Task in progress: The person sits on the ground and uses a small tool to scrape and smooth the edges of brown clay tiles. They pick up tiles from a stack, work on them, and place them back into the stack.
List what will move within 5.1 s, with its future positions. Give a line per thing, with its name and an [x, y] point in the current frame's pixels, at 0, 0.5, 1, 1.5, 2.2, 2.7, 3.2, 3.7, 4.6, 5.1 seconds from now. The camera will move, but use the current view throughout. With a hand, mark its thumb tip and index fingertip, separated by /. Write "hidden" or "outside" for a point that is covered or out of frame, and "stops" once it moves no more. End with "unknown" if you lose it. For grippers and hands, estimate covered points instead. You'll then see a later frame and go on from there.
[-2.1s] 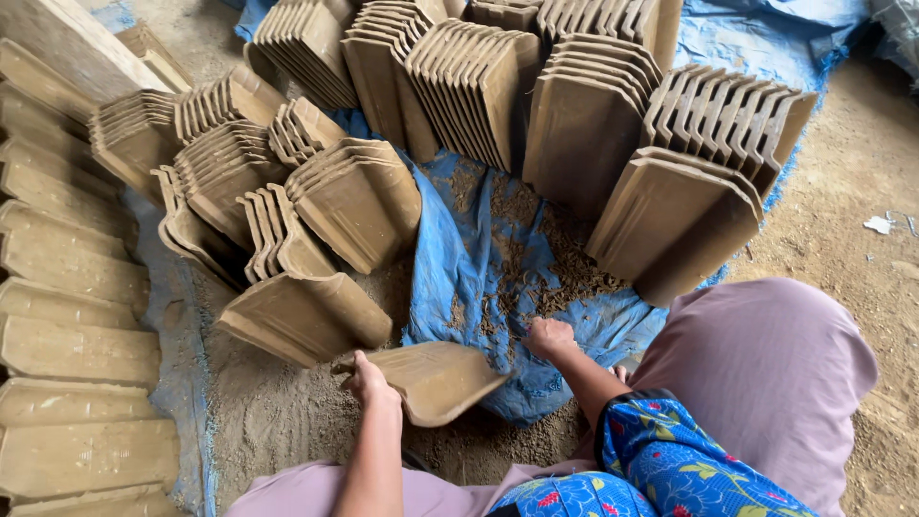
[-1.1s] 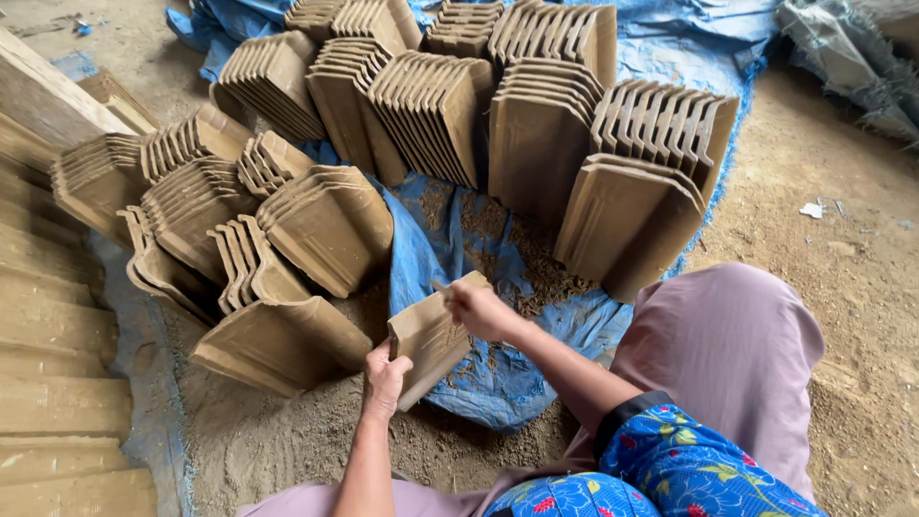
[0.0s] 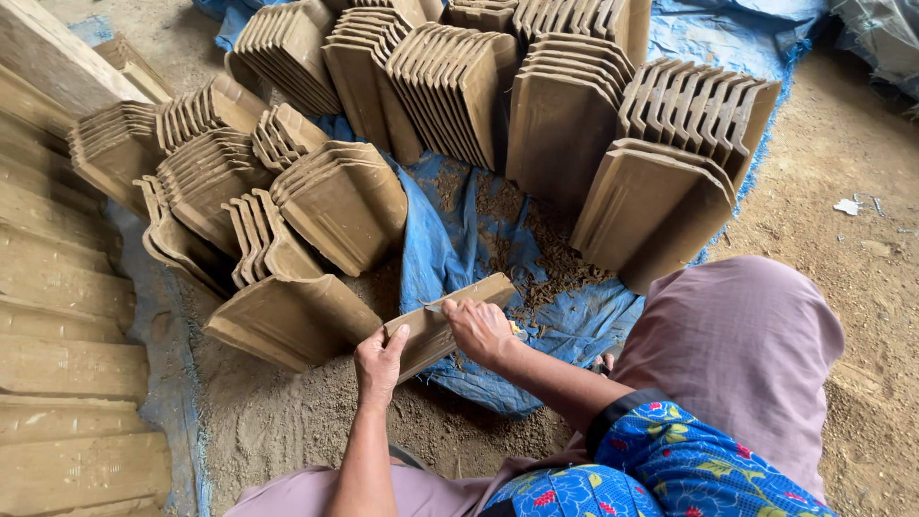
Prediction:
brown clay roof tile: [438, 326] [439, 323] [437, 323] [424, 329] [411, 335] [405, 349] [398, 349] [394, 346] [429, 299] [427, 300]
small scraping knife: [435, 307] [466, 295] [488, 283] [488, 284] [475, 287] [486, 316] [469, 306] [402, 299] [409, 321] [433, 283]
left hand: [407, 329]/[405, 321] [400, 329]/[398, 325] [396, 329]/[395, 328] [366, 334]/[365, 336] [347, 342]/[346, 343] [326, 361]/[323, 369] [325, 369]/[319, 375] [344, 394]/[349, 385] [411, 323]/[404, 313] [417, 322]/[411, 309]
right hand: [459, 320]/[457, 319] [486, 306]/[482, 304] [511, 295]/[504, 294] [495, 291]/[495, 298] [486, 295]/[487, 305] [497, 321]/[492, 331] [464, 318]/[468, 307] [420, 301]/[422, 301] [431, 333]/[433, 334] [457, 294]/[456, 291]

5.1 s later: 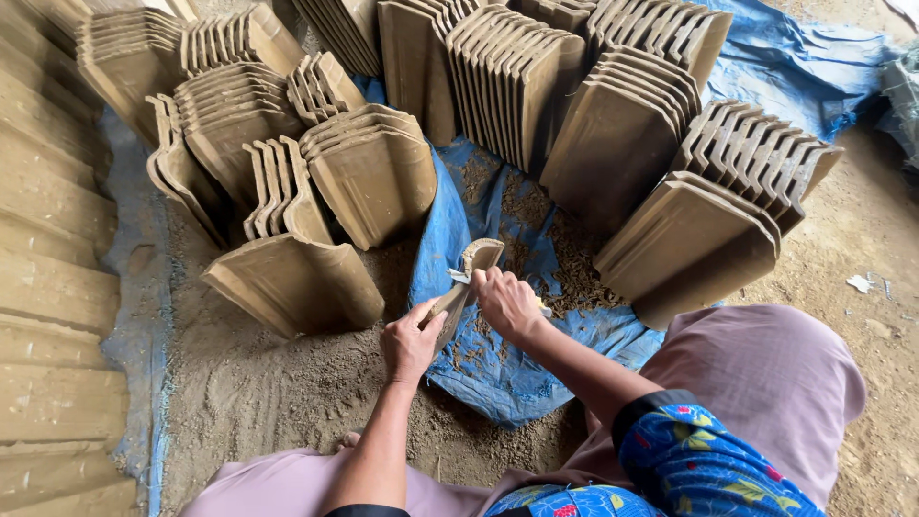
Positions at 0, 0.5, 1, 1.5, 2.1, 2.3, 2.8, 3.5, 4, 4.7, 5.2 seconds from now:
brown clay roof tile: [457, 294] [449, 285] [443, 285] [455, 280] [456, 279] [462, 271] [459, 271] [462, 271] [453, 290] [442, 321] [573, 321]
small scraping knife: [462, 277] [449, 256] [453, 260] [467, 232] [472, 228] [491, 225] [495, 222] [454, 284] [452, 284] [521, 270] [666, 311]
left hand: [441, 315]/[438, 299] [436, 304]/[429, 289] [430, 303]/[422, 288] [444, 305]/[437, 290] [450, 308]/[443, 294] [453, 309]/[448, 296] [446, 309]/[439, 296] [451, 307]/[431, 281] [454, 316]/[423, 282] [387, 286]/[369, 290] [511, 301]/[520, 308]
right hand: [485, 293]/[485, 290] [474, 266]/[472, 264] [474, 270]/[472, 268] [488, 243]/[485, 244] [489, 244]/[488, 245] [504, 241]/[502, 244] [491, 230]/[505, 235] [453, 275]/[467, 309] [459, 282]/[465, 308] [502, 295]/[503, 282] [650, 335]/[647, 330]

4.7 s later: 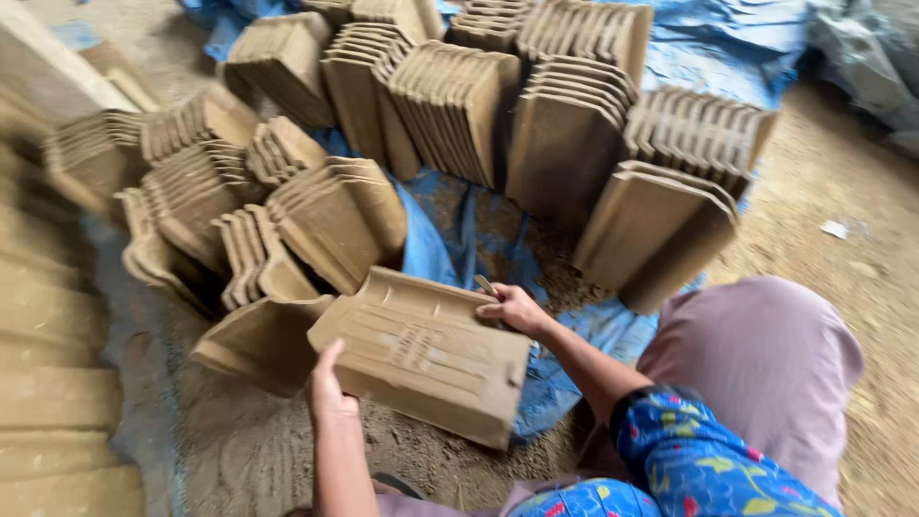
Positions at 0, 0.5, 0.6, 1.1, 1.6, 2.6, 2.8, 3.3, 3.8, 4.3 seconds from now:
brown clay roof tile: [419, 353] [547, 324] [578, 308] [642, 252] [639, 239] stops
brown clay roof tile: [261, 342] [261, 342] [261, 342] [261, 342] [261, 342] [271, 353] [284, 359] [345, 331] [431, 346] [436, 328]
small scraping knife: [487, 286] [630, 296] [668, 291] [739, 257] [758, 217] [262, 313] [275, 319] [354, 273] [435, 285] [409, 336]
left hand: [354, 334]/[340, 340] [485, 318]/[496, 322] [521, 296]/[530, 301] [590, 211]/[592, 222] [574, 242]/[552, 237] [214, 367]/[164, 368] [225, 370]/[197, 363] [296, 342]/[277, 338] [393, 356]/[380, 353] [402, 351]/[388, 329]
right hand: [473, 314]/[473, 301] [619, 322]/[617, 317] [652, 313]/[651, 312] [715, 259]/[714, 270] [734, 218]/[747, 211] [282, 325]/[274, 311] [296, 328]/[301, 324] [370, 284]/[382, 286] [456, 300]/[456, 297] [432, 347]/[438, 347]

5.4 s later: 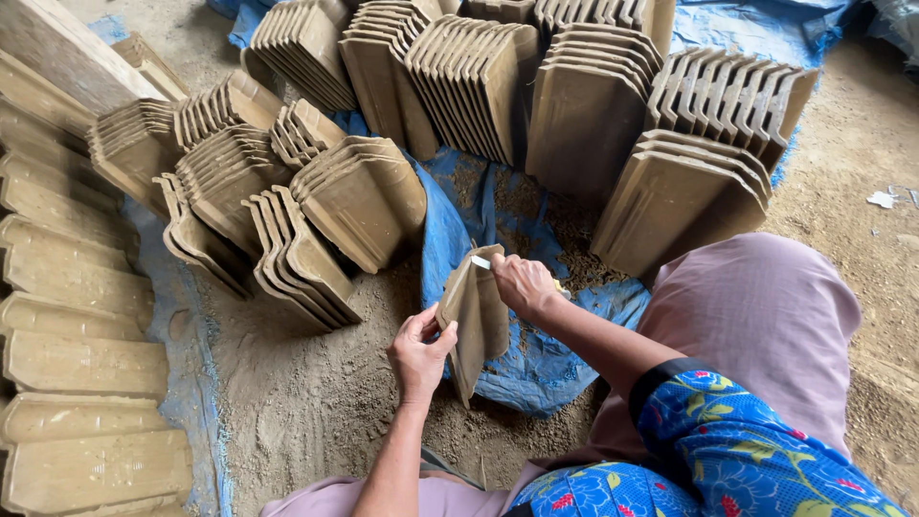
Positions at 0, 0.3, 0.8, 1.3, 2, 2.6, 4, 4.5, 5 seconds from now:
brown clay roof tile: [472, 316] [477, 315] [471, 311] [474, 306] [471, 310] [470, 302] [461, 317] [456, 339] [470, 333]
small scraping knife: [482, 263] [483, 253] [516, 232] [439, 312] [440, 308] [435, 321] [496, 268] [478, 330] [481, 324]
left hand: [454, 327]/[436, 303] [462, 323]/[443, 303] [454, 327]/[424, 296] [438, 327]/[403, 292] [437, 334]/[397, 299] [432, 326]/[388, 295] [424, 325]/[407, 291] [474, 330]/[460, 317] [475, 326]/[459, 318]
right hand: [506, 274]/[505, 273] [505, 261]/[505, 264] [523, 242]/[530, 250] [443, 312]/[462, 342] [445, 307]/[467, 334] [452, 338]/[461, 337] [510, 288]/[510, 287] [509, 349]/[503, 347] [508, 342]/[500, 340]

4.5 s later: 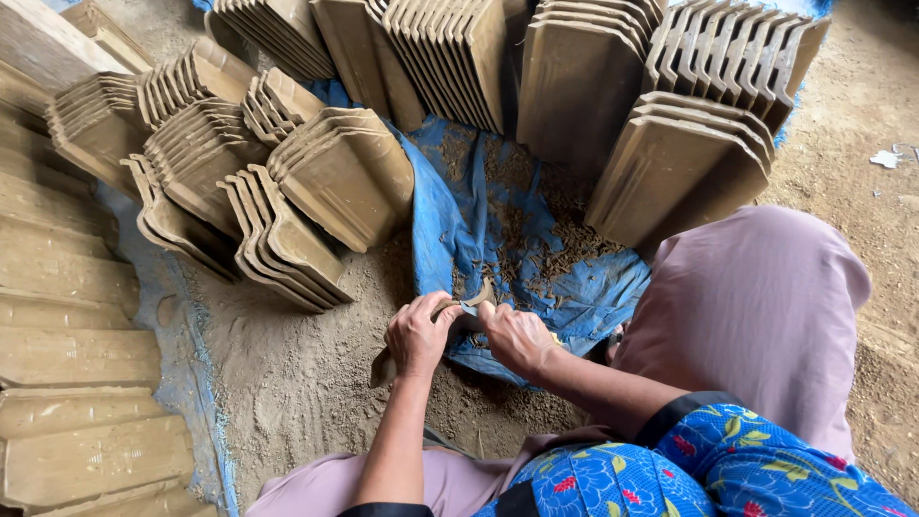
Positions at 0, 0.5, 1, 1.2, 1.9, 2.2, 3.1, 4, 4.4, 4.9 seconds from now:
brown clay roof tile: [445, 323] [455, 317] [451, 325] [450, 324] [448, 327] [421, 326] [437, 318] [440, 318] [427, 313] [419, 330]
small scraping knife: [470, 309] [472, 302] [507, 285] [477, 309] [515, 292] [473, 290] [511, 297] [508, 301] [463, 284] [450, 339]
left hand: [465, 309]/[450, 296] [466, 306]/[449, 298] [472, 322]/[449, 312] [472, 318]/[449, 310] [439, 323]/[434, 315] [405, 322]/[404, 313] [362, 326]/[372, 319] [369, 316]/[380, 313] [388, 307]/[401, 291] [350, 297]/[380, 322]
right hand: [501, 328]/[495, 326] [500, 320]/[493, 318] [526, 301]/[523, 303] [514, 318]/[506, 319] [523, 302]/[525, 307] [483, 302]/[486, 306] [524, 309]/[522, 316] [519, 314]/[521, 318] [455, 287]/[471, 286] [466, 350]/[479, 345]

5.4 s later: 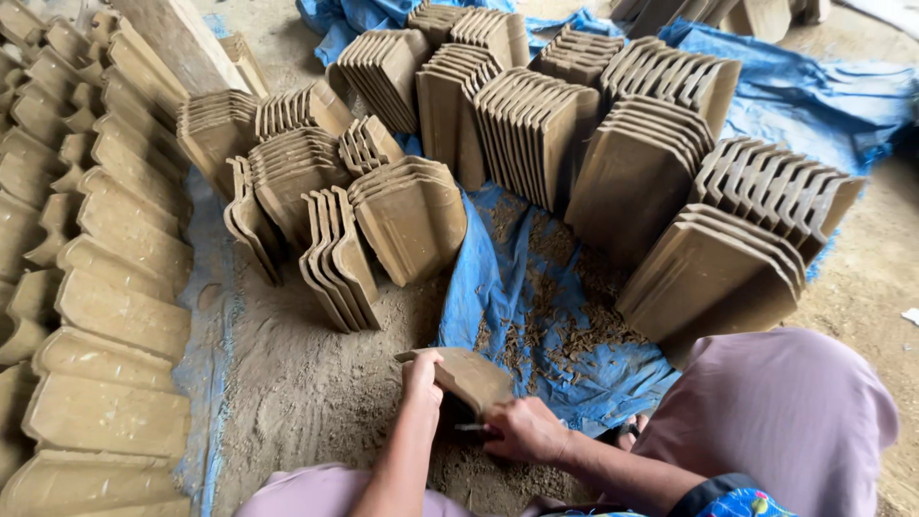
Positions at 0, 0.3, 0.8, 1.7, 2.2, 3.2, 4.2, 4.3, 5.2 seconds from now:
brown clay roof tile: [467, 381] [484, 360] [511, 358] [498, 364] [520, 354] [476, 364] [455, 368] [453, 374] [425, 382]
small scraping knife: [471, 427] [509, 328] [502, 352] [545, 331] [490, 358] [546, 332] [558, 353] [535, 347] [506, 325]
left hand: [441, 359]/[439, 356] [474, 373]/[469, 357] [481, 393]/[489, 376] [463, 390]/[470, 379] [479, 396]/[486, 385] [427, 349]/[420, 363] [401, 352]/[396, 366] [396, 352]/[389, 372] [353, 384]/[353, 393]
right hand: [490, 442]/[496, 432] [515, 342]/[527, 350] [524, 371]/[520, 372] [550, 339]/[543, 342] [490, 368]/[493, 394] [560, 342]/[552, 345] [574, 363]/[561, 382] [546, 353]/[541, 370] [502, 346]/[517, 346]

